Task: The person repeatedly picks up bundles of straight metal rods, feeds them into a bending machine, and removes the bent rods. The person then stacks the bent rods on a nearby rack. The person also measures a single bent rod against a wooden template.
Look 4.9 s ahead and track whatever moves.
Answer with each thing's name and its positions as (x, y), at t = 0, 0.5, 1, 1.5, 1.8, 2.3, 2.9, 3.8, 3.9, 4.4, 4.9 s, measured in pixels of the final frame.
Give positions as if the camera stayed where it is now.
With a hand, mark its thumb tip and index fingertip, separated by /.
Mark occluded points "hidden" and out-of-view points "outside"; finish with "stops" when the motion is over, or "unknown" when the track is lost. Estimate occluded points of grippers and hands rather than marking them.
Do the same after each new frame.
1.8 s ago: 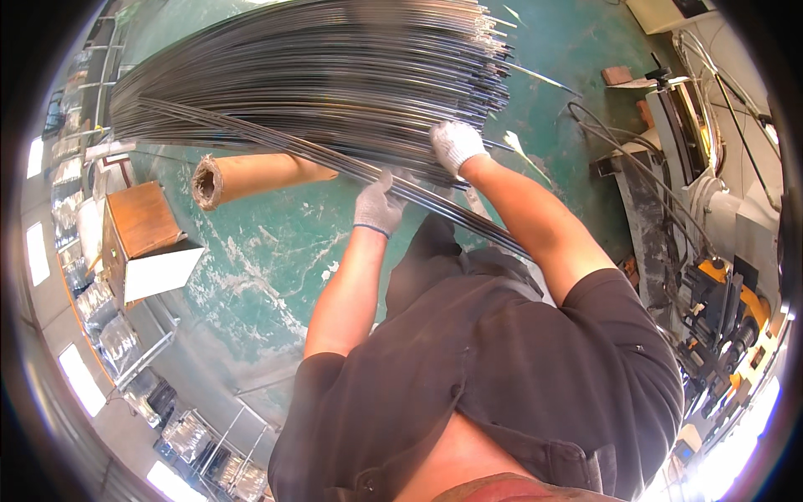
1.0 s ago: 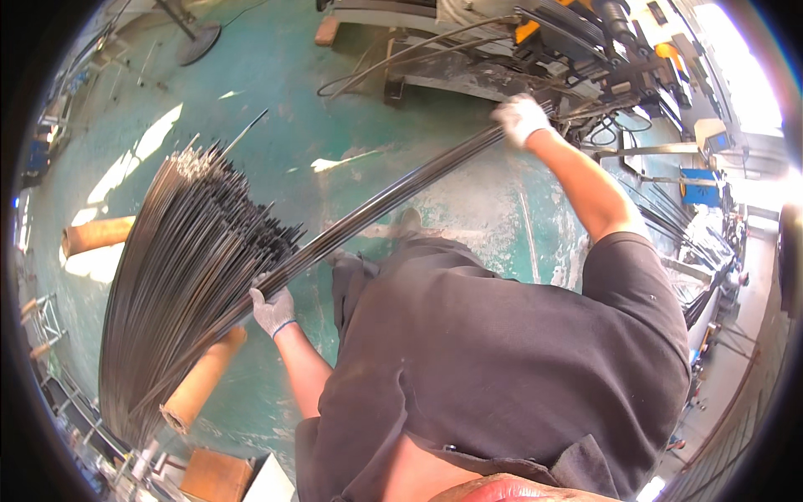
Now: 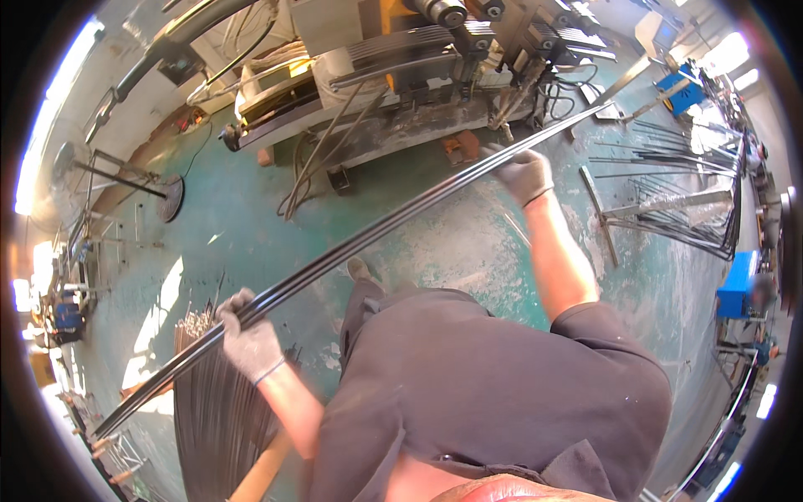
small bundle of dark metal rods: (414, 208) (407, 113) (437, 54) (474, 32) (481, 38) (490, 41) (501, 37) (494, 36) (493, 40) (500, 40) (500, 31)
left hand: (219, 314)/(225, 308) (158, 205)/(162, 199) (201, 140)/(212, 137) (212, 119)/(226, 116) (218, 115)/(231, 115) (238, 113)/(253, 113) (216, 123)/(228, 121) (251, 86)/(265, 87) (256, 82)/(269, 84) (219, 126)/(228, 124) (250, 87)/(264, 85)
right hand: (513, 143)/(498, 141) (522, 84)/(519, 83) (511, 42)/(509, 40) (521, 31)/(516, 31) (524, 32)/(519, 35) (502, 30)/(496, 39) (523, 31)/(514, 33) (516, 29)/(508, 34) (507, 34)/(504, 41) (520, 31)/(513, 35) (512, 32)/(514, 30)

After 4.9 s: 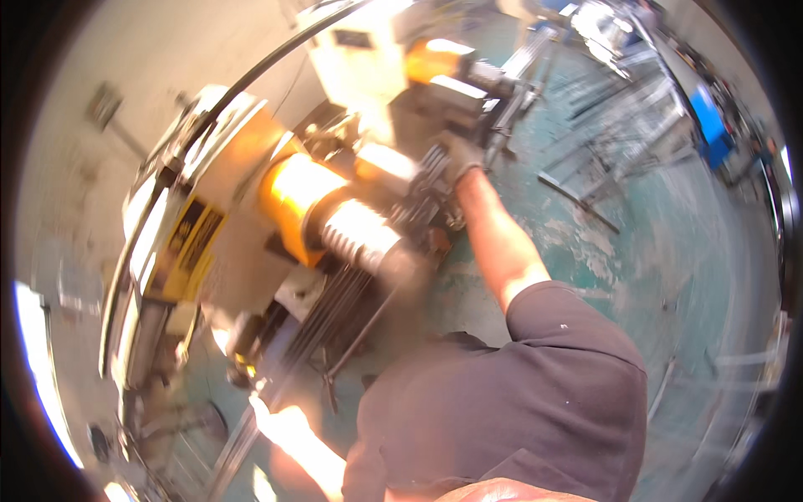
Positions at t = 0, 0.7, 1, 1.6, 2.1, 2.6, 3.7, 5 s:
small bundle of dark metal rods: (429, 169) (383, 239) (372, 270) (354, 271) (434, 176) stops
left hand: (241, 380)/(249, 367) (222, 461)/(223, 457) (206, 493)/(205, 487) (204, 491)/(204, 483) (226, 499)/(227, 482) (365, 365)/(362, 361) (448, 375)/(444, 375) (445, 361)/(440, 358)
right hand: (434, 146)/(434, 139) (489, 213)/(475, 226) (500, 299)/(485, 312) (465, 315)/(465, 321) (453, 310)/(459, 314) (494, 243)/(497, 246) (582, 167)/(582, 153) (730, 104)/(736, 98)

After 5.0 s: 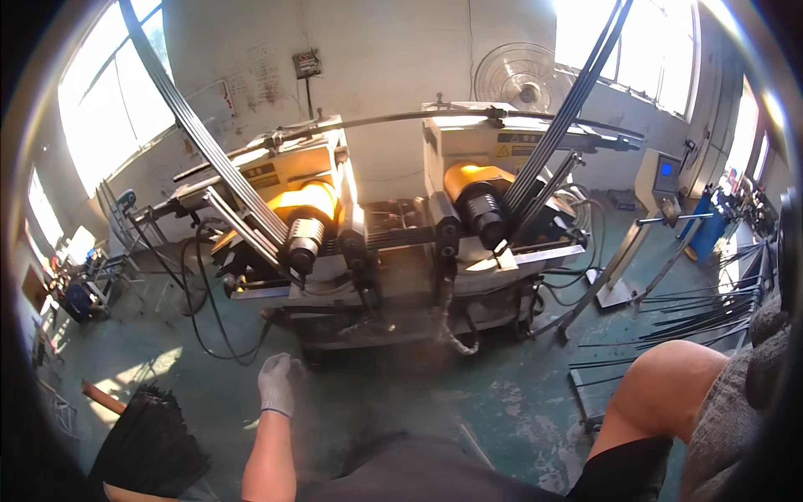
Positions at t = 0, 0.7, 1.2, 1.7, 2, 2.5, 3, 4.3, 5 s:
small bundle of dark metal rods: (399, 237) (382, 260) (378, 241) (377, 238) (378, 238) (384, 241) (391, 256) (586, 391) (735, 377)
left hand: (286, 359)/(288, 357) (217, 166)/(217, 161) (248, 102)/(248, 106) (257, 94)/(250, 94) (249, 100)/(242, 98) (244, 127)/(240, 115) (242, 125)/(240, 109) (217, 327)/(234, 319) (573, 446)/(574, 448)
right hand: (686, 242)/(696, 220) (404, 261)/(405, 262) (420, 230)/(417, 228) (413, 233)/(416, 230) (413, 232)/(416, 228) (413, 242)/(414, 238) (411, 240)/(403, 237) (586, 373)/(578, 376) (728, 377)/(727, 380)

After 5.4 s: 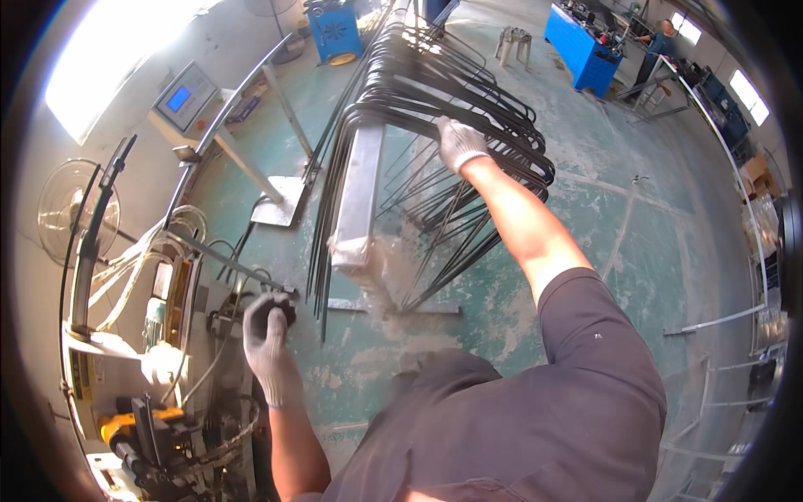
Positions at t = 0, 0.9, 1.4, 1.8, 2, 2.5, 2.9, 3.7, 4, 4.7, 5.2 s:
large stack of U-shaped bent rods: (452, 94) (428, 37) (438, 30) (438, 30) (438, 30) hidden hidden hidden hidden hidden hidden
single U-shaped bent rod: hidden hidden (442, 49) (440, 87) (475, 146) outside outside outside hidden hidden hidden
left hand: (276, 312)/(272, 297) (305, 275)/(307, 276) (305, 269)/(304, 269) (399, 406)/(390, 405) (448, 453)/(444, 452) outside outside unknown
right hand: (446, 134)/(445, 128) (423, 47)/(427, 36) (416, 50)/(417, 46) (409, 72)/(407, 71) (408, 161)/(410, 156) outside outside outside unknown

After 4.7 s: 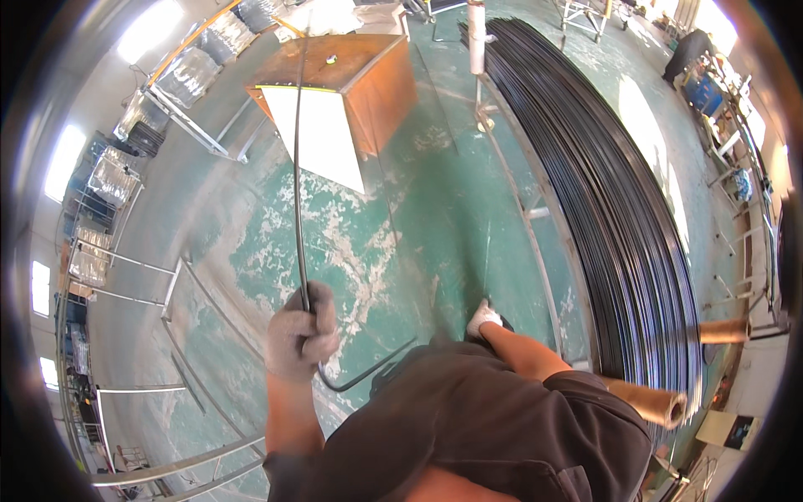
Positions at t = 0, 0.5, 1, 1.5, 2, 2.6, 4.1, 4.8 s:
single U-shaped bent rod: (389, 358) (377, 229) (370, 119) (380, 82) (375, 71) stops
left hand: (310, 330)/(323, 295) (352, 125)/(368, 109) (310, 52)/(311, 40) (316, 91)/(311, 93) (336, 91)/(331, 93) (359, 89)/(361, 91) (360, 86)/(357, 90) (366, 83)/(359, 92)
right hand: (475, 323)/(487, 301) (411, 197)/(423, 193) (400, 115)/(399, 120) (406, 47)/(409, 51) (388, 45)/(389, 45) (399, 46)/(393, 45) (396, 47)/(391, 44) (392, 65)/(387, 64)

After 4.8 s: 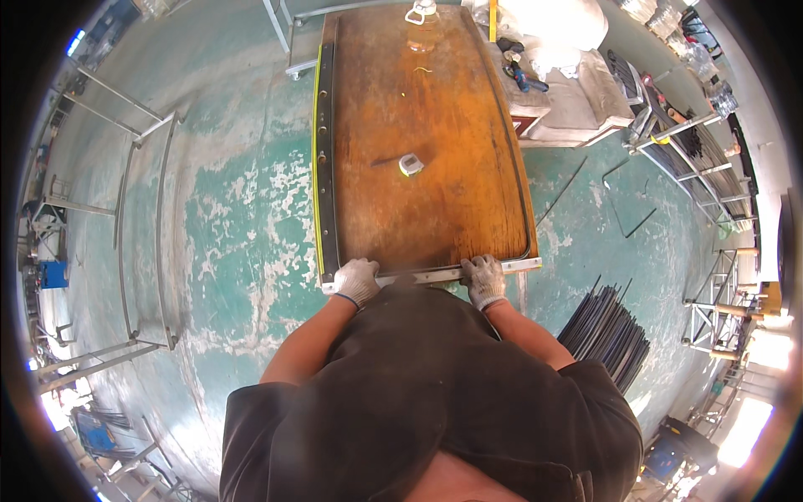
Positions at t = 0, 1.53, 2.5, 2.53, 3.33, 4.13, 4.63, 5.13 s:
single U-shaped bent rod: (433, 269) (606, 258) (449, 267) (455, 266) (443, 275) (431, 271) stops
left hand: (392, 282)/(374, 275) (417, 193)/(423, 191) (367, 225)/(363, 214) (367, 226)/(364, 215) (341, 240)/(340, 229) (369, 281)/(368, 276) stops

